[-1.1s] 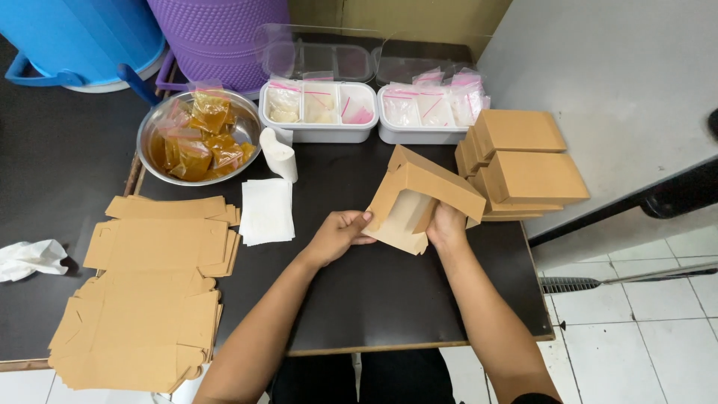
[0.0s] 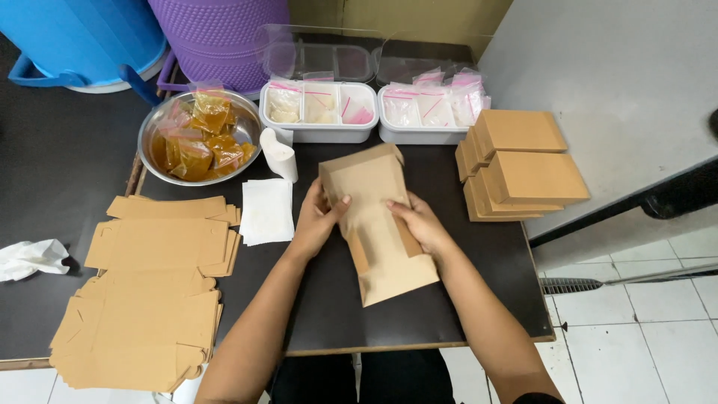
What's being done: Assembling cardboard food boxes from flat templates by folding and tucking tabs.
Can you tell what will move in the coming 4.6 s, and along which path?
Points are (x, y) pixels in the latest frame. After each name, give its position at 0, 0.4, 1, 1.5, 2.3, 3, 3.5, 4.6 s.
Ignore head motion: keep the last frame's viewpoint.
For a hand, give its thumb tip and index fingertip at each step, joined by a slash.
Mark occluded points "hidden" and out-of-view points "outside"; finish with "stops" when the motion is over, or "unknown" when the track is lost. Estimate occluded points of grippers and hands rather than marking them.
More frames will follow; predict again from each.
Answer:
brown cardboard food box: (376, 221) (363, 223) (372, 232) (380, 234) (367, 230) (367, 230) (362, 230) (344, 218)
left hand: (352, 193)/(331, 166) (339, 186)/(332, 173) (389, 205)/(374, 183) (383, 188)/(382, 185) (390, 210)/(386, 204) (388, 213)/(381, 202) (379, 205)/(380, 201) (397, 221)/(386, 206)
right hand: (384, 202)/(389, 192) (393, 200)/(401, 174) (387, 207)/(402, 194) (398, 214)/(412, 196) (404, 198)/(399, 195) (398, 197)/(394, 197) (390, 202)/(391, 197) (385, 218)/(399, 195)

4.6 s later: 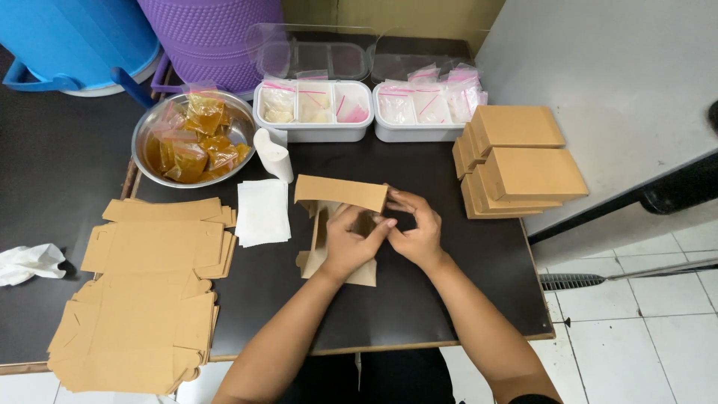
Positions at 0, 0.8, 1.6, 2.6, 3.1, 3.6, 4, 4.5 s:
brown cardboard food box: (339, 219) (335, 204) (319, 215) (326, 204) (335, 208) stops
left hand: (392, 220)/(381, 206) (380, 227)/(387, 207) (369, 203)/(372, 197) (373, 207)/(378, 206) (394, 229)/(387, 209) (381, 213)/(379, 199) (381, 209)/(378, 188) (378, 207)/(374, 191)
right hand: (380, 217)/(393, 194) (389, 214)/(400, 190) (377, 221)/(398, 197) (379, 218)/(398, 208) (382, 215)/(388, 220) (384, 207)/(385, 209) (386, 205)/(387, 202) (389, 201)/(388, 202)

